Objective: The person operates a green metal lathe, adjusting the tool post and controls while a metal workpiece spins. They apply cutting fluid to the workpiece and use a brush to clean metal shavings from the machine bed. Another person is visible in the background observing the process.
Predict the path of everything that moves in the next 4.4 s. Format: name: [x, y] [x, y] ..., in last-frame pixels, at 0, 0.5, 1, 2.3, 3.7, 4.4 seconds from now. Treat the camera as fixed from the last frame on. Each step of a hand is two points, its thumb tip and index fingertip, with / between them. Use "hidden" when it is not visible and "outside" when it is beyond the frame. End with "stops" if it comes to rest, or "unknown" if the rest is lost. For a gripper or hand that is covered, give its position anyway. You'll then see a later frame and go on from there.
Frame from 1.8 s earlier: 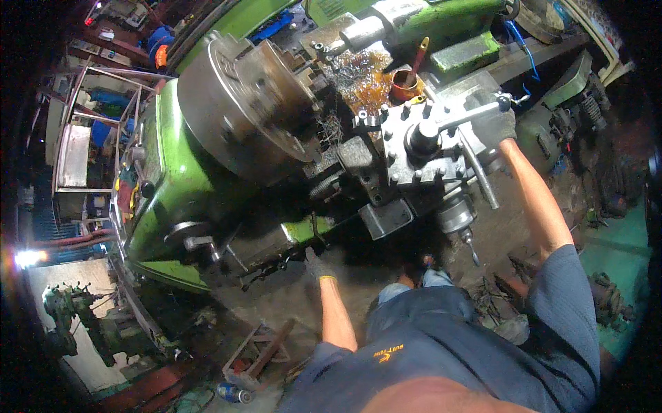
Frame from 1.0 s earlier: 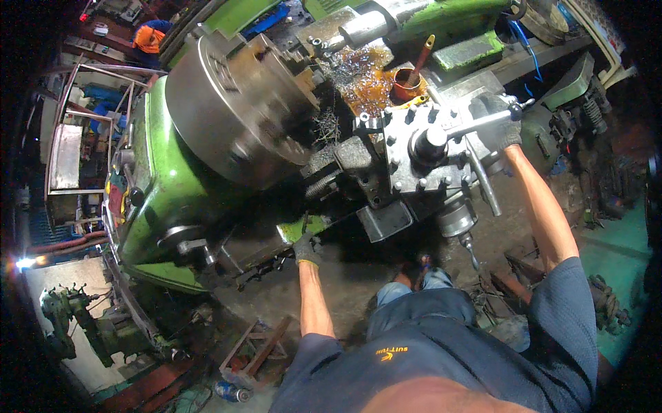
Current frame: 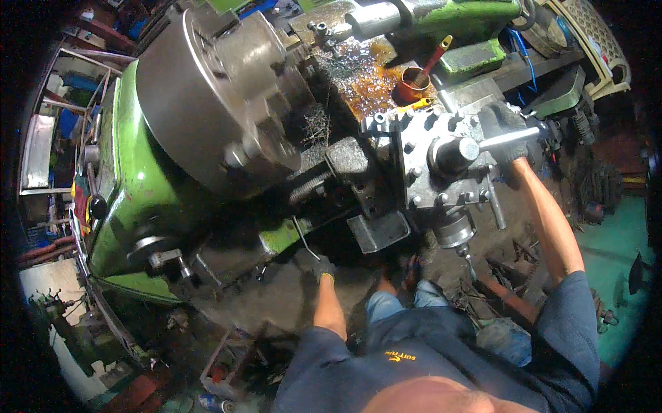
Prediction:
bent metal control lever with black knob: [305, 242] [306, 243] hidden [370, 279] stops
left hand: [323, 251]/[324, 254] [327, 265]/[314, 258] [355, 220]/[347, 212] [448, 115]/[436, 119] [447, 109]/[435, 117] [436, 113]/[428, 115]
right hand: [486, 117]/[487, 114] [482, 118]/[481, 113] [479, 112]/[482, 111] [470, 119]/[472, 117] stops

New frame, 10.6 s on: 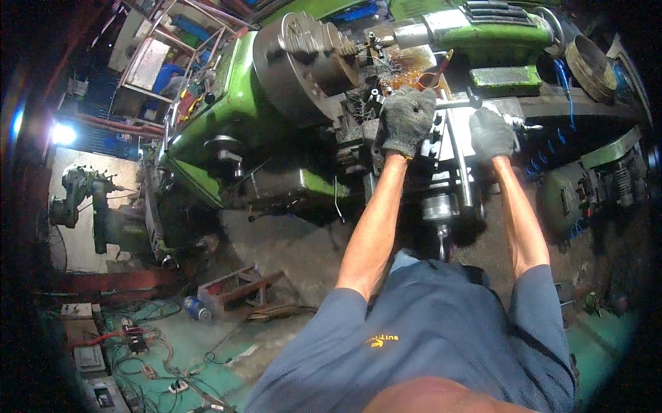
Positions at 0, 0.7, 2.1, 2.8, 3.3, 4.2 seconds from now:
left hand: [431, 94]/[423, 102] [435, 98]/[426, 107] [439, 101]/[430, 108] stops

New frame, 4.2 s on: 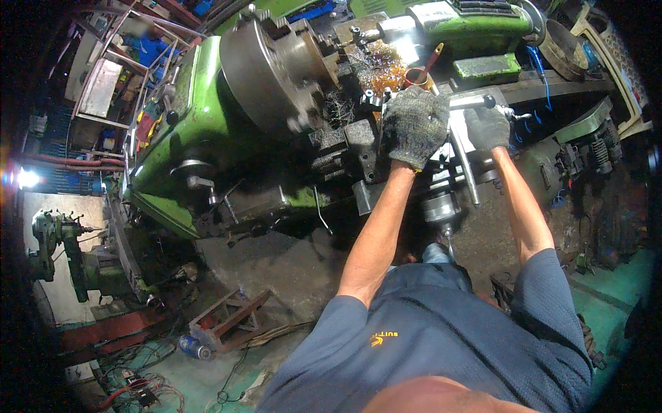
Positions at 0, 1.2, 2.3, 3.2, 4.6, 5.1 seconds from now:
left hand: [444, 103]/[433, 110] [487, 109]/[472, 92] [510, 115]/[508, 112] [512, 121]/[511, 117] [507, 124]/[505, 120] [488, 98]/[478, 117]
right hand: [468, 113]/[474, 111] [536, 58]/[542, 57] [539, 22]/[542, 22] [541, 22]/[543, 21] [544, 25]/[546, 23] [534, 50]/[539, 41]

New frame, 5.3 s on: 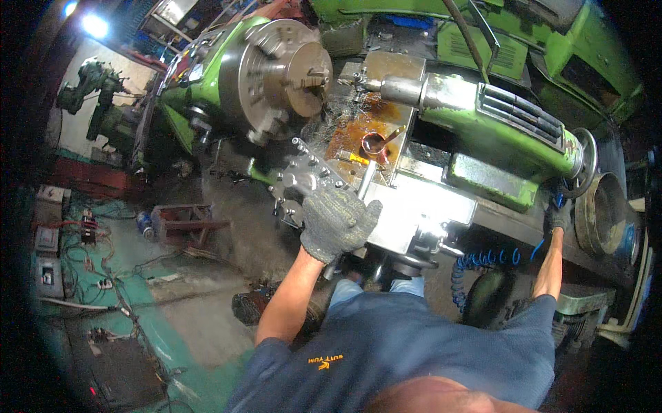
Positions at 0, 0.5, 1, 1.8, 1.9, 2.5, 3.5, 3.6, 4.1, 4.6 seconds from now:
blue air blow gun: [559, 199] [573, 232] [428, 122] [383, 93] [388, 92] [368, 82] [390, 88] [430, 115] [572, 234] [552, 185]
left hand: [378, 210]/[356, 219] [373, 203]/[356, 215] [387, 192]/[367, 202] [383, 191]/[365, 203] [384, 189]/[365, 203] [385, 190]/[364, 203] [380, 188]/[362, 201] [377, 188]/[362, 201] [371, 198]/[359, 212] [369, 204]/[361, 215]
right hand: [545, 195]/[558, 188] [556, 225]/[567, 219] [435, 150]/[444, 136] [397, 115]/[407, 101] [401, 116]/[411, 103] [379, 104]/[390, 97] [399, 115]/[408, 103] [435, 145]/[442, 128] [557, 227]/[556, 230] [544, 198]/[554, 195]

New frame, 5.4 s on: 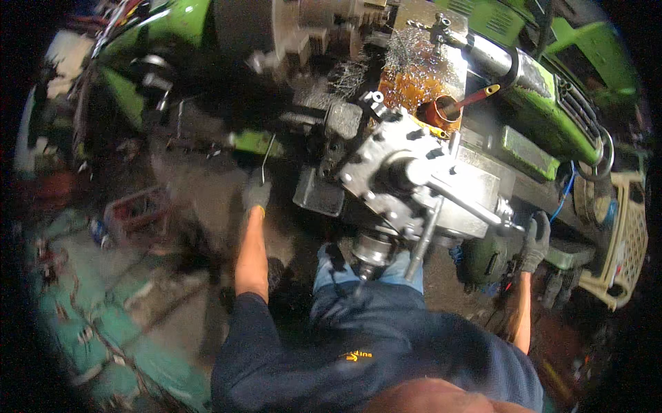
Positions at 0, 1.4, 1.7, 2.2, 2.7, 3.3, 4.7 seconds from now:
bent metal control lever with black knob: [265, 161] hidden hidden hidden hidden hidden [306, 104]
red-handled oil brush: [471, 99] [471, 99] [461, 102] [468, 114] [442, 43] [485, 88] [468, 100]
left hand: [268, 182]/[260, 179] [288, 216]/[288, 212] [387, 192]/[375, 162] [416, 181]/[405, 155] [417, 181]/[414, 157] [423, 185]/[425, 157] [407, 206]/[401, 174]
right hand: [534, 221]/[543, 213] [467, 106]/[473, 99] [453, 109]/[451, 102] [468, 117]/[465, 108] [461, 45]/[460, 42] [495, 87]/[500, 83] [547, 177]/[547, 178]

